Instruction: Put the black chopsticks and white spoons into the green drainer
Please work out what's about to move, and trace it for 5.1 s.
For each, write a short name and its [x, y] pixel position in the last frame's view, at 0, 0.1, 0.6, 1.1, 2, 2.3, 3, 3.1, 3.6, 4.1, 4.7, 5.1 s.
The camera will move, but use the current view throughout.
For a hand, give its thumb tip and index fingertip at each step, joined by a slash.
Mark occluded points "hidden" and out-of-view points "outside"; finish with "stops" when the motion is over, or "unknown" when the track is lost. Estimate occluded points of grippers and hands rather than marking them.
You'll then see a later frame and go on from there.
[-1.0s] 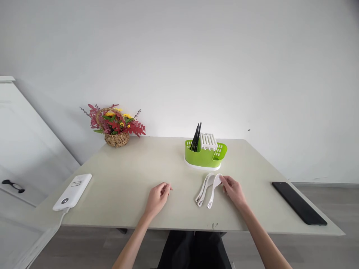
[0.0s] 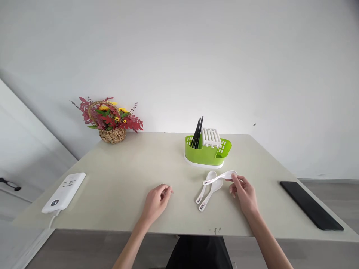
white soup spoon: [220, 176] [220, 177] [217, 148] [199, 140] [196, 150] stops
white soup spoon: [211, 194] [211, 194] [211, 194] [211, 194] [211, 194] [211, 194] [208, 201] [206, 197] [199, 122] [189, 140] [188, 145] [188, 147]
right hand: [234, 175]/[230, 179] [233, 176]/[230, 180] [235, 150]/[235, 151] [207, 140]/[202, 140] [210, 161]/[205, 154] [226, 182]/[225, 176] [213, 183]/[219, 191] [212, 179]/[217, 187] [211, 116]/[213, 118] [194, 136]/[196, 139] [190, 144]/[193, 147] [193, 146]/[194, 148]

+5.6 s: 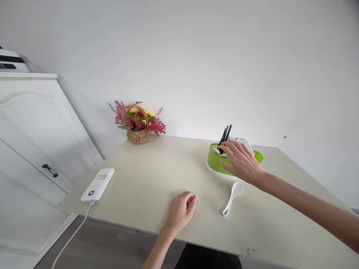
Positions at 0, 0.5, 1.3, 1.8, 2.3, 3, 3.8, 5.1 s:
green plastic drainer: [230, 165] [230, 165] [230, 165] [230, 165] [230, 165] [230, 165] [233, 161] [263, 154]
white soup spoon: [232, 197] [232, 197] [224, 193] [205, 175] [202, 147] [208, 145] [250, 141] [250, 141]
right hand: [224, 158]/[218, 149] [251, 192]/[229, 189] [248, 199]/[238, 198] [214, 185]/[216, 194] [193, 147]/[197, 144] [206, 134]/[203, 135] [221, 146]/[224, 139] [269, 145]/[275, 138]

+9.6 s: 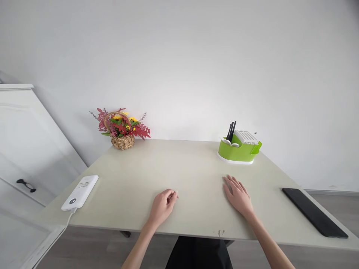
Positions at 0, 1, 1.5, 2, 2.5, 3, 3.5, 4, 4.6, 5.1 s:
green plastic drainer: [239, 149] [239, 149] [240, 151] [226, 154] [200, 163] [193, 168] stops
left hand: [177, 192]/[177, 200] [180, 195]/[179, 203] [181, 196]/[179, 204] [181, 197]/[179, 205] [179, 198]/[179, 205] [179, 198]/[179, 206] [178, 198]/[177, 206] [178, 198]/[177, 208] [178, 198]/[178, 208] [152, 152]/[154, 158]
right hand: [225, 185]/[224, 178] [252, 171]/[264, 159] [242, 166]/[251, 155] [225, 171]/[234, 159] [204, 185]/[208, 169] [203, 196]/[208, 176] [207, 197]/[210, 184] stops

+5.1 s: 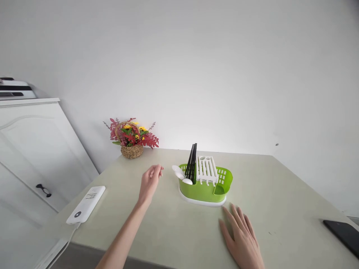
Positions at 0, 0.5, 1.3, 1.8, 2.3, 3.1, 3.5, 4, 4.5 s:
bunch of black chopsticks: [191, 163] [193, 162] [181, 151] [141, 170] [135, 194] [133, 197] [128, 203] stops
left hand: [161, 165]/[163, 172] [199, 144]/[190, 141] [172, 126]/[177, 134] [132, 144]/[135, 145] [149, 167]/[147, 168] [150, 174]/[148, 172] [166, 163]/[167, 163] [188, 186]/[194, 178] [186, 176]/[194, 173]

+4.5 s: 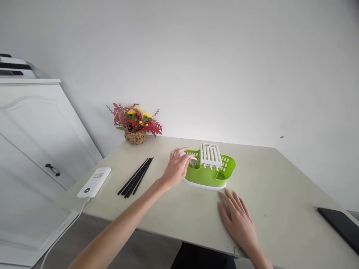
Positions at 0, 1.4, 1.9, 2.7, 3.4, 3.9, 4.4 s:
white soup spoon: [194, 161] [150, 184] stops
white soup spoon: [183, 160] [183, 160] [183, 160] [186, 155] [188, 152] [164, 177] [159, 186]
white soup spoon: [180, 154] [180, 154] [180, 154] [186, 152] [189, 151] [165, 175] [158, 187]
left hand: [189, 159]/[196, 158] [160, 168]/[160, 170] [159, 165]/[158, 164] [188, 152]/[185, 149] [187, 138]/[183, 136] [168, 158]/[167, 152] [174, 171]/[171, 166]

